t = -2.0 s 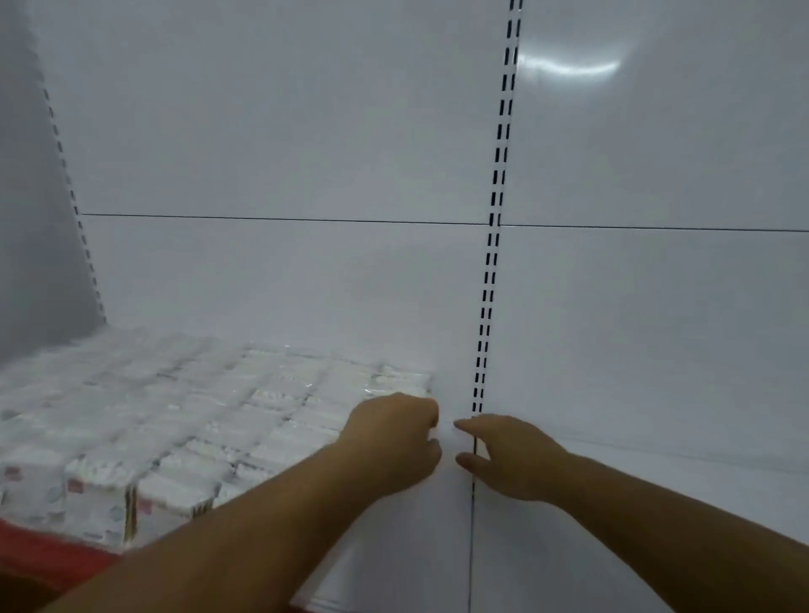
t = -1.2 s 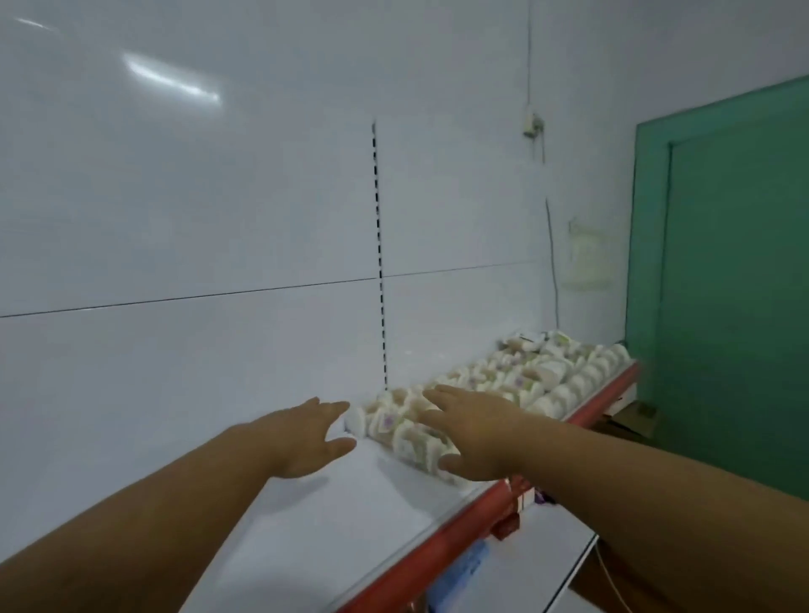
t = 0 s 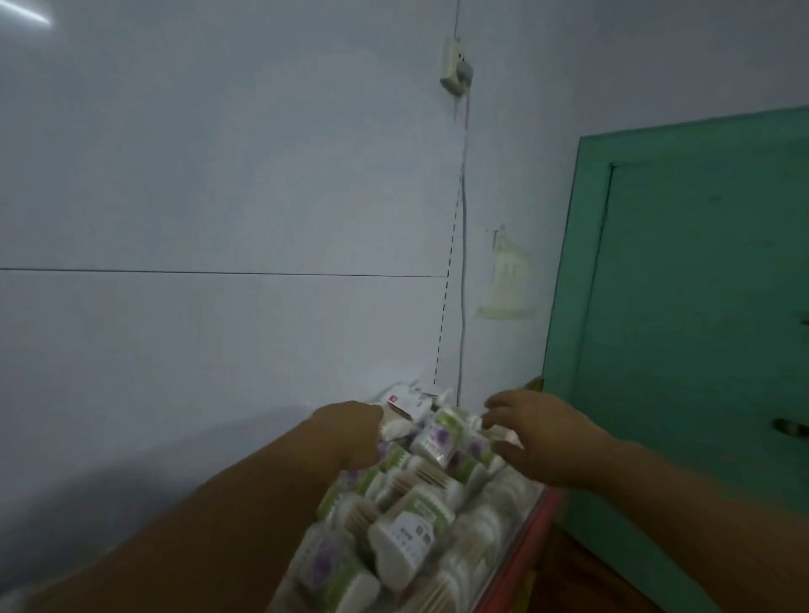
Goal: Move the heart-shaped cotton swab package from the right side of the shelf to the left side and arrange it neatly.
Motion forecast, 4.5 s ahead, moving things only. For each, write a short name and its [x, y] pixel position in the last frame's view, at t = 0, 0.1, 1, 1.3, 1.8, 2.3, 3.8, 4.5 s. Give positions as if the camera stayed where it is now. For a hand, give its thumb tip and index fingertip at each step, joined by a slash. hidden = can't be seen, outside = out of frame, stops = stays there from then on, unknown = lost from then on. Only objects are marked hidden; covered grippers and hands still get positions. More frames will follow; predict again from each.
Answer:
flat white cotton swab packet: hidden hidden [370, 403] [345, 373] [329, 392] [155, 436] hidden hidden
flat white cotton swab packet: [407, 402] [407, 402] [381, 412] [385, 406] [387, 391] [199, 434] hidden hidden
flat white cotton swab packet: hidden hidden [416, 391] [419, 386] [428, 391] [290, 395] hidden hidden
left hand: [383, 445]/[382, 416] [393, 443]/[393, 416] [361, 409]/[365, 398] [339, 339]/[364, 366] [341, 371]/[337, 382] [266, 420]/[238, 414] unknown
right hand: [483, 438]/[474, 420] [486, 405]/[478, 392] [405, 408]/[395, 393] [406, 400]/[402, 384] [408, 380]/[410, 382] [256, 418]/[255, 409] unknown

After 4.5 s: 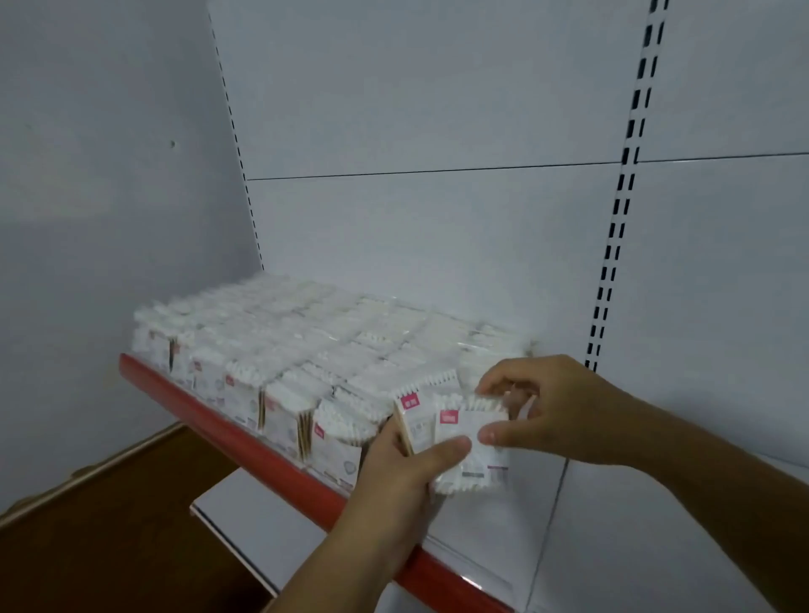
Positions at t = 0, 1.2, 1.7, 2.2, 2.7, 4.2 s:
flat white cotton swab packet: [421, 404] [454, 408] [448, 410] hidden hidden hidden
flat white cotton swab packet: [470, 442] [455, 436] [441, 435] [457, 467] [439, 473] hidden
left hand: [475, 444]/[464, 407] [456, 457]/[405, 375] [440, 467]/[452, 448] [434, 444]/[502, 398] [443, 441]/[525, 371] unknown
right hand: [471, 437]/[476, 407] [460, 467]/[444, 392] [499, 388]/[516, 339] [476, 448]/[510, 361] [519, 412]/[537, 354] unknown

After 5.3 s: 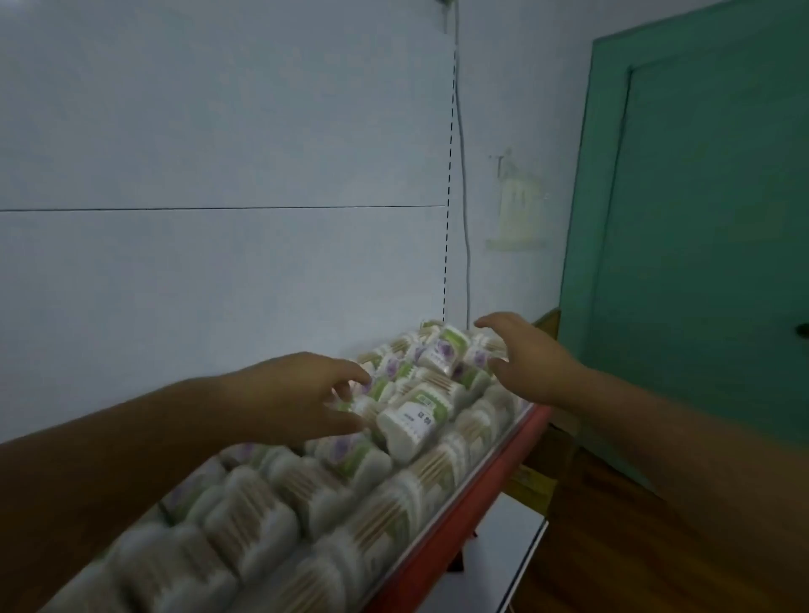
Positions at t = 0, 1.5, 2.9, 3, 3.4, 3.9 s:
heart-shaped cotton swab box: [487, 348] outside hidden hidden hidden hidden
right hand: [487, 358]/[472, 320] outside unknown

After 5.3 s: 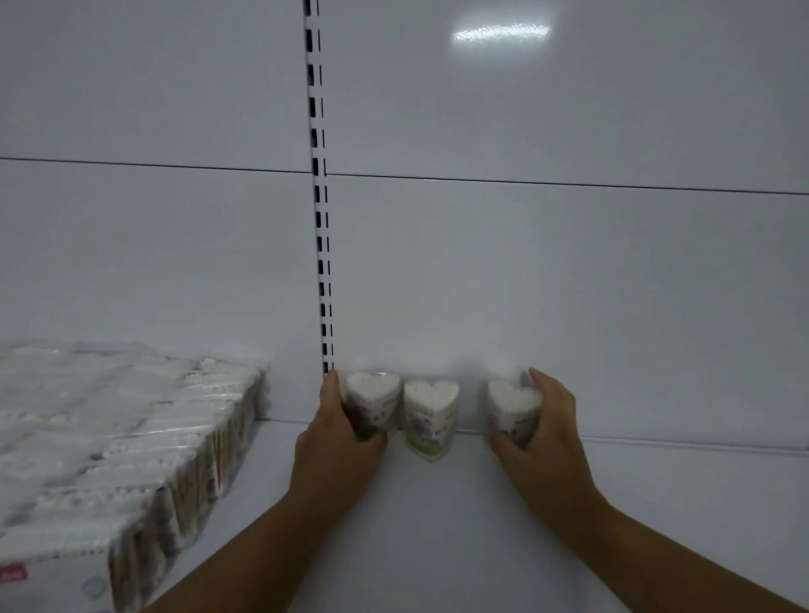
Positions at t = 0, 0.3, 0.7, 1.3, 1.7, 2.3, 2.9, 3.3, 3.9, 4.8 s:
heart-shaped cotton swab box: [513, 409] [497, 410] [490, 411] [488, 409] [488, 409] [469, 414] stops
heart-shaped cotton swab box: hidden hidden hidden hidden hidden hidden outside outside outside [578, 420]
heart-shaped cotton swab box: outside outside outside outside outside outside outside outside outside [682, 492]
left hand: [385, 428]/[332, 366] [418, 433]/[329, 363] [414, 424]/[322, 362] [420, 432]/[322, 363] [416, 428]/[322, 367] [415, 381]/[380, 346] outside outside outside [579, 432]/[560, 399]
right hand: [493, 433]/[524, 376] [475, 434]/[512, 377] [472, 431]/[510, 376] [446, 430]/[505, 401] [461, 432]/[507, 401] [551, 444]/[559, 399] outside outside outside [712, 501]/[718, 452]

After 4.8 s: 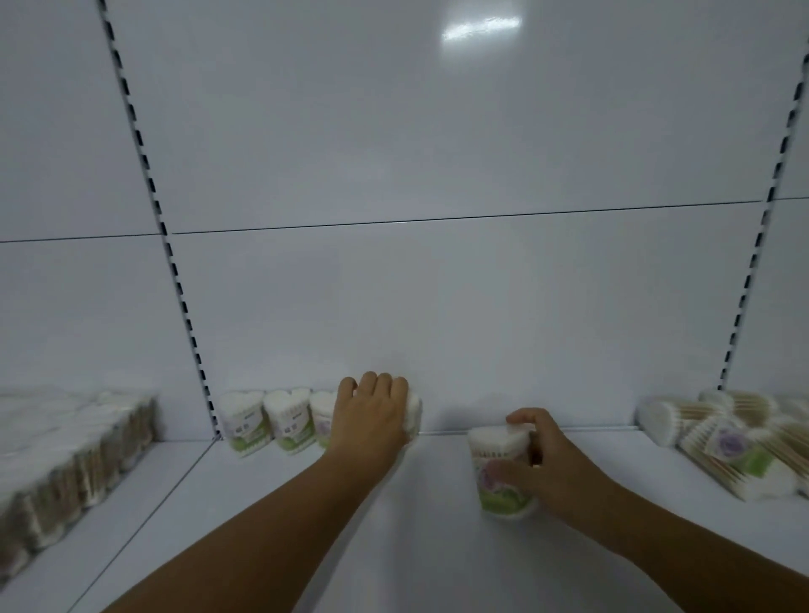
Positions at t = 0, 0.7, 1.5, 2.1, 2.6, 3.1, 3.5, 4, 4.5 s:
heart-shaped cotton swab box: [407, 415] [385, 415] stops
heart-shaped cotton swab box: [503, 470] [434, 412] stops
heart-shaped cotton swab box: [740, 458] [740, 458] [770, 471] [556, 442] [538, 428] [505, 410] [500, 410] [494, 411] [488, 412]
heart-shaped cotton swab box: hidden outside outside [642, 431] [566, 415] [551, 414] [578, 409] [538, 412] [538, 412]
left hand: [409, 425]/[394, 398] [552, 420]/[548, 379] [776, 511]/[736, 426] [552, 479]/[548, 387] [543, 440]/[535, 385] [504, 408]/[498, 382] [587, 410]/[579, 398] outside outside
right hand: [487, 471]/[502, 430] [520, 422]/[530, 370] outside [614, 411]/[613, 401] [549, 410]/[557, 392] [540, 423]/[551, 390] [569, 405]/[586, 383] outside outside

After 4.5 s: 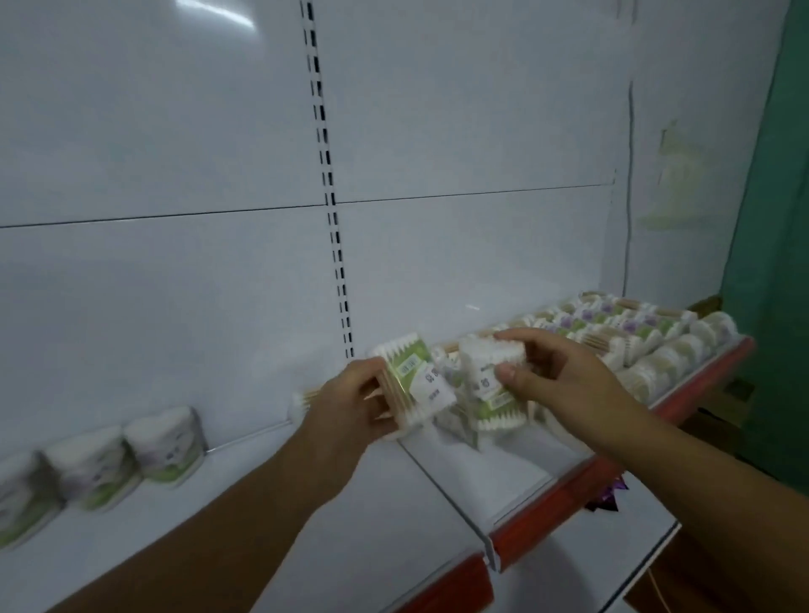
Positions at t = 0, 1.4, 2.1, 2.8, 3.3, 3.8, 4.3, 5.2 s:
heart-shaped cotton swab box: [412, 380] outside outside outside hidden hidden hidden outside
heart-shaped cotton swab box: [494, 383] outside outside outside hidden hidden hidden outside
heart-shaped cotton swab box: hidden hidden hidden hidden [467, 420] [467, 420] [449, 394] outside
heart-shaped cotton swab box: hidden hidden hidden hidden [418, 471] [572, 421] [568, 388] outside
left hand: [392, 367]/[409, 367] outside outside outside outside/[7, 587] [461, 450]/[465, 383] [467, 382]/[467, 375] outside
right hand: [500, 374]/[489, 337] outside outside outside [132, 569]/[155, 545] [591, 435]/[557, 391] [560, 411]/[542, 371] [8, 538]/[47, 478]

